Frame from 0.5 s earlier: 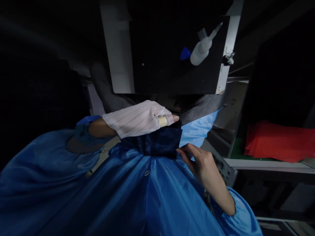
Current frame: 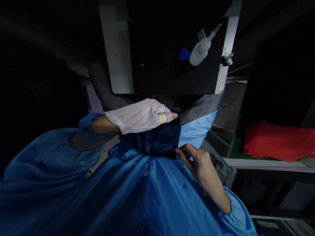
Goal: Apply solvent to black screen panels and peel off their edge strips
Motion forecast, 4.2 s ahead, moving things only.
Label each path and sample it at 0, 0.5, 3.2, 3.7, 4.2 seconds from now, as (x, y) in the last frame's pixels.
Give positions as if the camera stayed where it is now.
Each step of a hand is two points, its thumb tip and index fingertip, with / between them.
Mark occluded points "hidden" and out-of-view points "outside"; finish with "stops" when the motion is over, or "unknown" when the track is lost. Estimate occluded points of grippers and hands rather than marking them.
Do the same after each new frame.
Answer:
black screen panel: (153, 140) (146, 133) hidden hidden (137, 127)
white squeeze bottle with nozzle: (200, 52) (200, 52) (174, 155) (176, 156) (176, 157)
right hand: (177, 150)/(179, 158) (174, 149)/(177, 141) (166, 150)/(174, 148) (168, 151)/(175, 151) (168, 154)/(175, 152)

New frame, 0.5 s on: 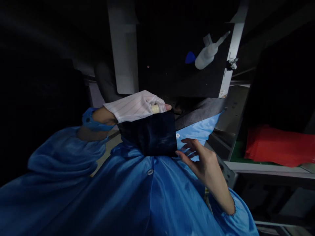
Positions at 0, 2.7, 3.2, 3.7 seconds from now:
black screen panel: (150, 134) hidden hidden (140, 128)
white squeeze bottle with nozzle: (206, 56) (178, 157) stops
right hand: (177, 151)/(180, 143) (169, 152)/(177, 150) (171, 153)/(178, 153) (171, 156)/(178, 154)

